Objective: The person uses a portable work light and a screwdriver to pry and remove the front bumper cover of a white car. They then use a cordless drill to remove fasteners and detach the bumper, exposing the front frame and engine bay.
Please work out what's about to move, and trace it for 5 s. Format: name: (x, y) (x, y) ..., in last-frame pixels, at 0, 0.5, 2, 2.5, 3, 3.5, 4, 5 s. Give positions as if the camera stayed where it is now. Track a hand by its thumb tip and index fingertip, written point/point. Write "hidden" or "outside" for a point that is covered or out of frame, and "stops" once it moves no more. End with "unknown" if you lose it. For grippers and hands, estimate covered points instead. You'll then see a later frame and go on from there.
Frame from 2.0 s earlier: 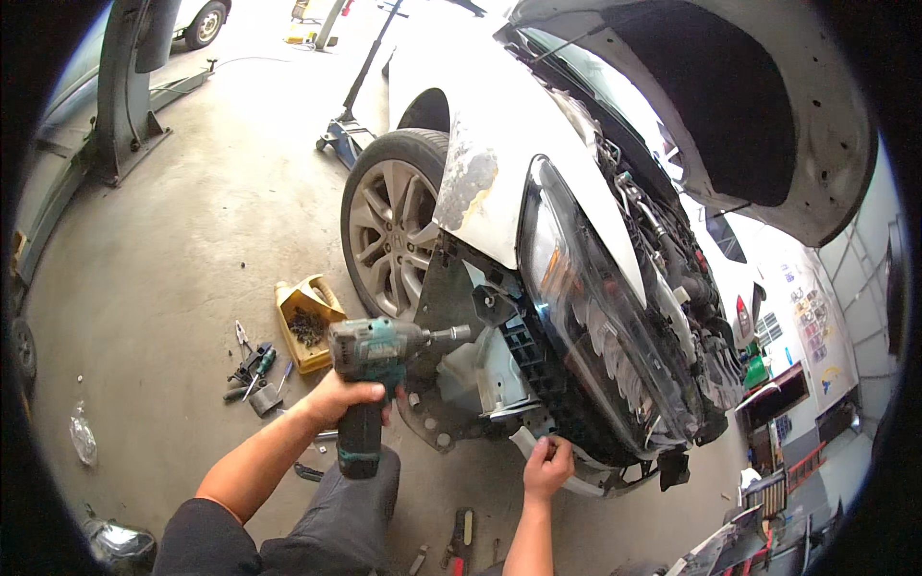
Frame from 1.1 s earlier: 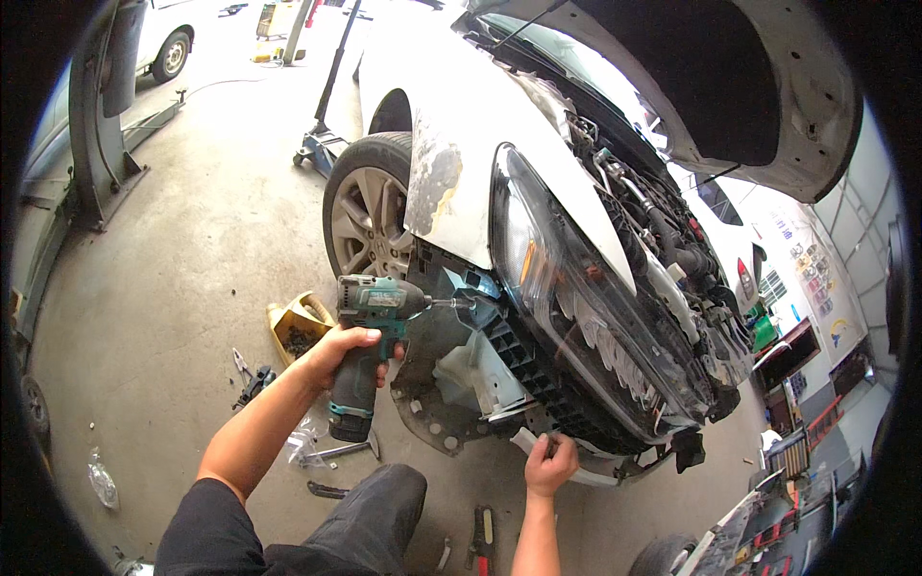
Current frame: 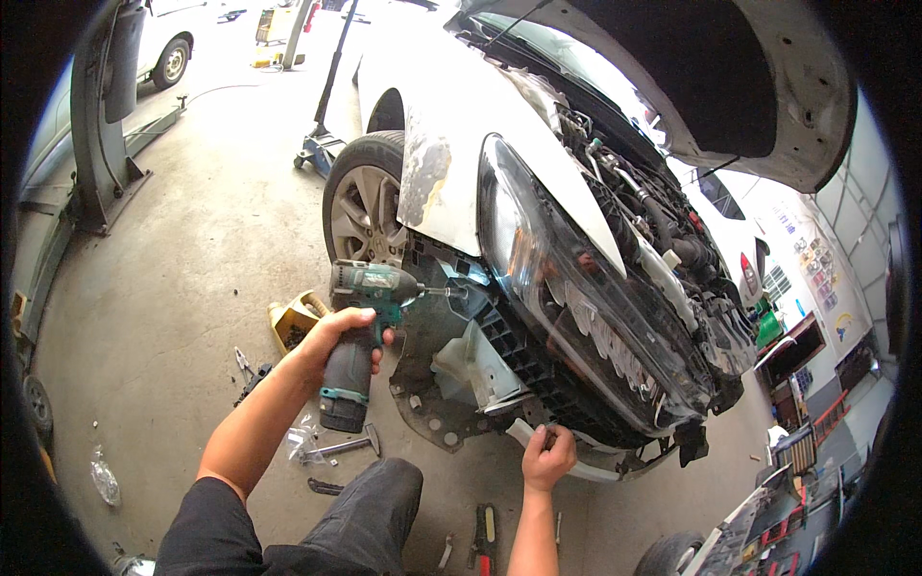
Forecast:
teal and black cordless impact driver: (363, 314) (355, 325) (369, 323) (366, 316) (361, 319) (334, 350) (279, 468) (282, 496)
left hand: (369, 311)/(384, 321) (362, 330)/(380, 326) (375, 322)/(389, 321) (376, 326)/(386, 310) (371, 323)/(382, 317) (332, 360)/(356, 355) (282, 462)/(296, 466) (292, 501)/(281, 504)

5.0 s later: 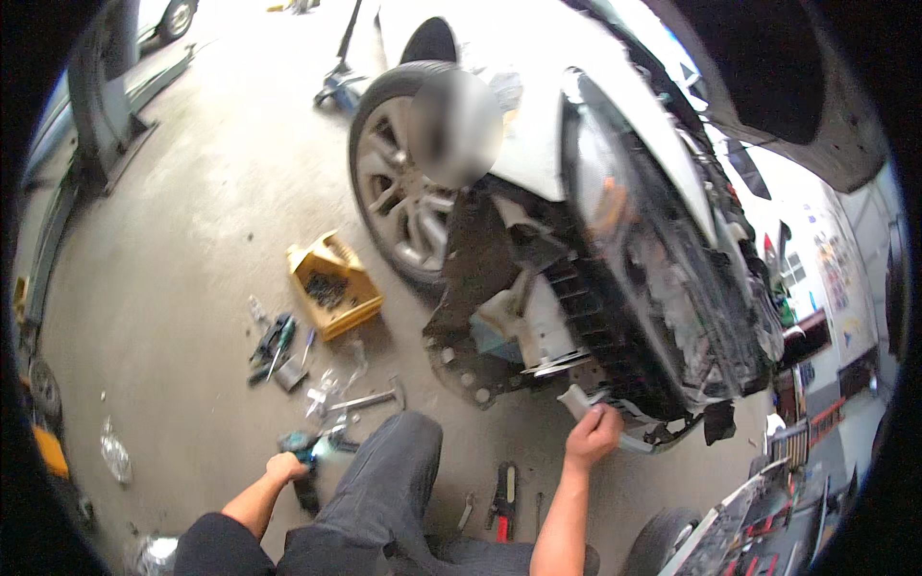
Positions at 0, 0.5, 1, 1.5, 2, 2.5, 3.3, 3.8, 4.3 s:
left hand: (309, 462)/(297, 465) (505, 169)/(506, 145) (525, 129)/(531, 98) (511, 208)/(533, 172) (372, 428)/(357, 410) (326, 504)/(311, 492) (283, 522)/(282, 511) unknown
right hand: (598, 409)/(595, 412) (591, 408)/(587, 415) (589, 404)/(582, 417) (584, 400)/(578, 413) (576, 404)/(573, 417) (565, 415)/(562, 420) unknown

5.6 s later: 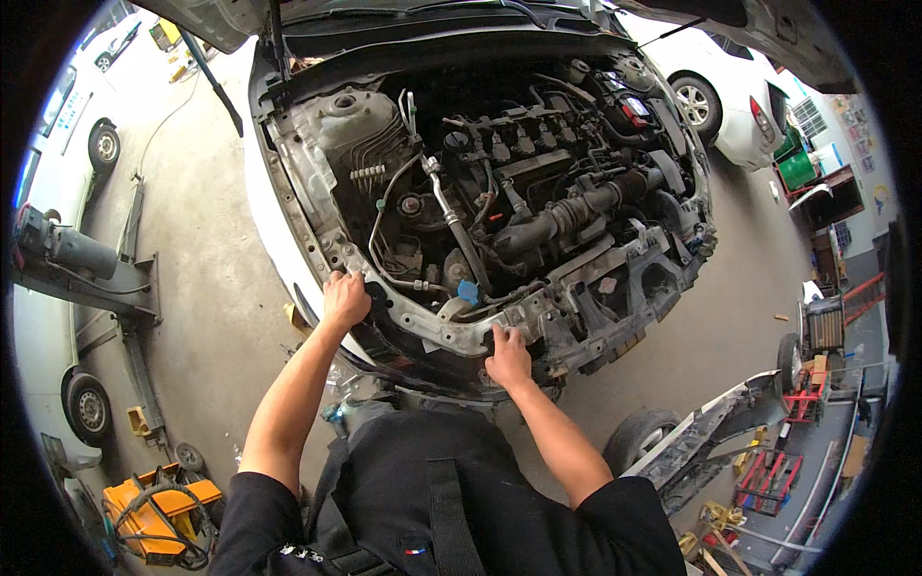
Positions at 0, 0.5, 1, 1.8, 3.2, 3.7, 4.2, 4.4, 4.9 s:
left hand: (361, 293)/(358, 282) (356, 279)/(352, 279) (358, 277)/(355, 278) (363, 276)/(363, 278) (494, 334)/(496, 335) (501, 329)/(496, 331) (503, 334)/(491, 338) (483, 337)/(477, 335) (366, 285)/(363, 284)

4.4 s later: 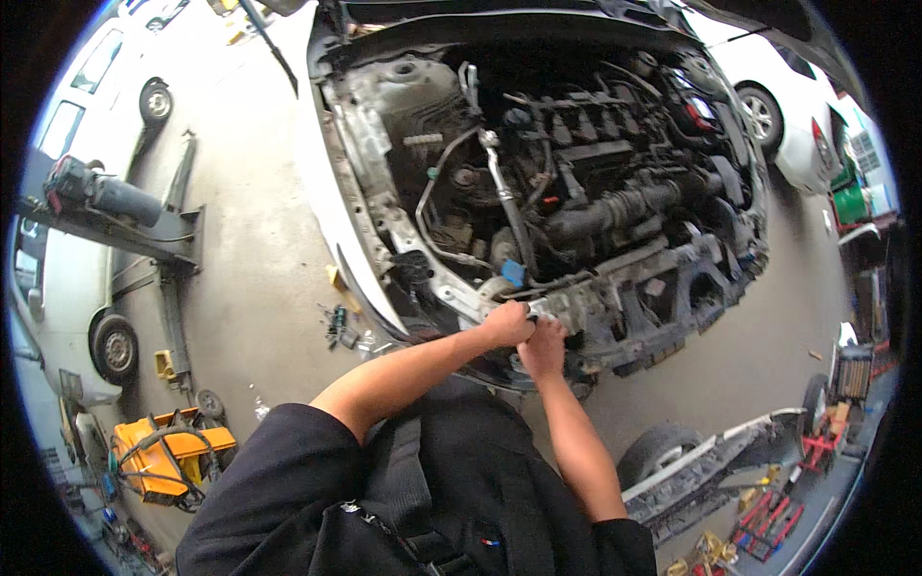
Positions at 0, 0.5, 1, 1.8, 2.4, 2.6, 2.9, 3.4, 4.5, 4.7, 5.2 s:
long black car headlight assembly: (425, 320) (425, 320) (425, 320) (425, 320) (425, 320) (425, 320) (425, 320) (451, 329) stops
left hand: (524, 322)/(518, 319) (412, 253)/(410, 252) (411, 250)/(407, 249) (404, 247)/(398, 242) (413, 246)/(410, 245) (413, 244)/(408, 244) (407, 248)/(403, 247) (423, 268)/(417, 253) (522, 371)/(525, 354) (526, 370)/(531, 356) (520, 370)/(521, 357)
right hand: (525, 341)/(537, 326) (531, 342)/(550, 320) (531, 337)/(549, 316) (414, 266)/(416, 251) (414, 259)/(417, 247) (414, 262)/(415, 246) (418, 269)/(419, 254) (528, 343)/(556, 337) (544, 339)/(562, 345) (542, 337)/(556, 342) (595, 382)/(595, 392)

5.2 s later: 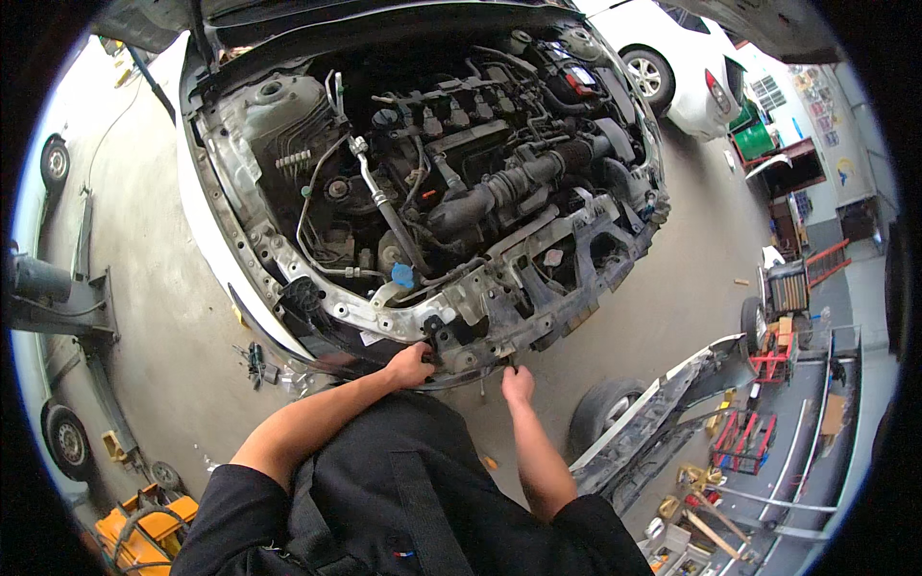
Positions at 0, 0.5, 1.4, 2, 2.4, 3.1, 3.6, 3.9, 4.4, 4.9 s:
long black car headlight assembly: (354, 350) (363, 358) (353, 357) (367, 360) (360, 353) (370, 353) (369, 356) (364, 356) (362, 363) (348, 368)
left hand: (429, 369)/(428, 355) (334, 315)/(330, 308) (296, 289)/(287, 278) (288, 345)/(306, 341) (302, 341)/(319, 343) (323, 355)/(337, 356) (321, 360)/(335, 359) (319, 354)/(334, 350) (305, 360)/(320, 350) (292, 358)/(313, 355)
right hand: (510, 360)/(514, 369) (475, 352)/(472, 358) (470, 360)/(486, 367) (430, 330)/(439, 319) (334, 316)/(357, 308) (344, 316)/(366, 315) (330, 311)/(349, 302) (304, 296)/(300, 276) (300, 302)/(298, 286) (335, 327)/(340, 317)

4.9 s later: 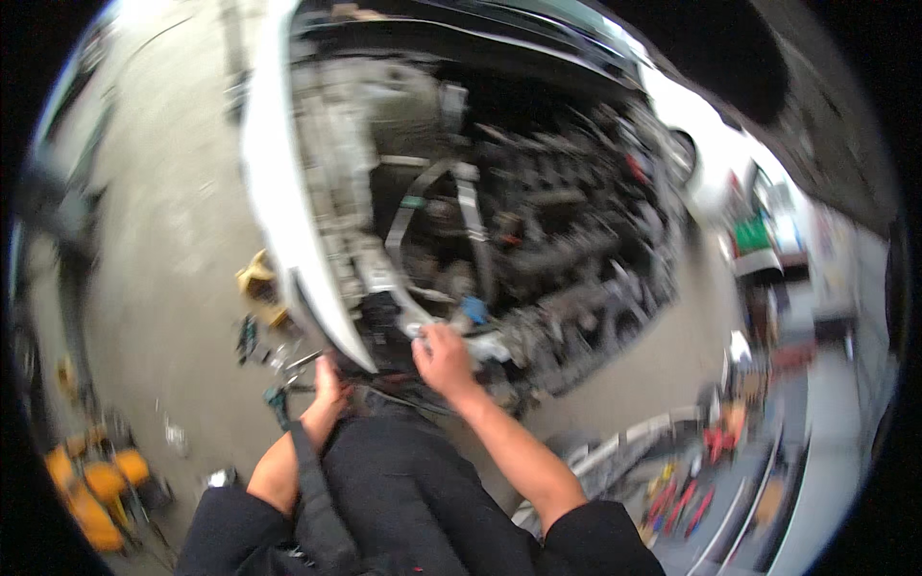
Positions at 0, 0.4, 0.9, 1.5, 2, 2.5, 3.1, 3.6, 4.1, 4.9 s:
long black car headlight assembly: (401, 383) (373, 363) (397, 374) (407, 395) (376, 368) (418, 387) (415, 380) (413, 380) (419, 376) (430, 355)
left hand: (324, 354)/(343, 355) (300, 343)/(314, 357) (421, 381)/(414, 371) (468, 378)/(466, 376) (461, 377)/(451, 374) (402, 406)/(400, 404) (473, 397)/(472, 374) (480, 402)/(476, 376) (353, 375)/(365, 376) (352, 349)/(365, 347)
right hand: (417, 346)/(423, 338) (503, 421)/(496, 425) (487, 387)/(475, 388) (462, 395)/(474, 379) (472, 389)/(473, 383) (514, 397)/(521, 387) (496, 368)/(503, 377) (497, 366)/(502, 377) (483, 371)/(502, 359) (490, 362)/(515, 347)

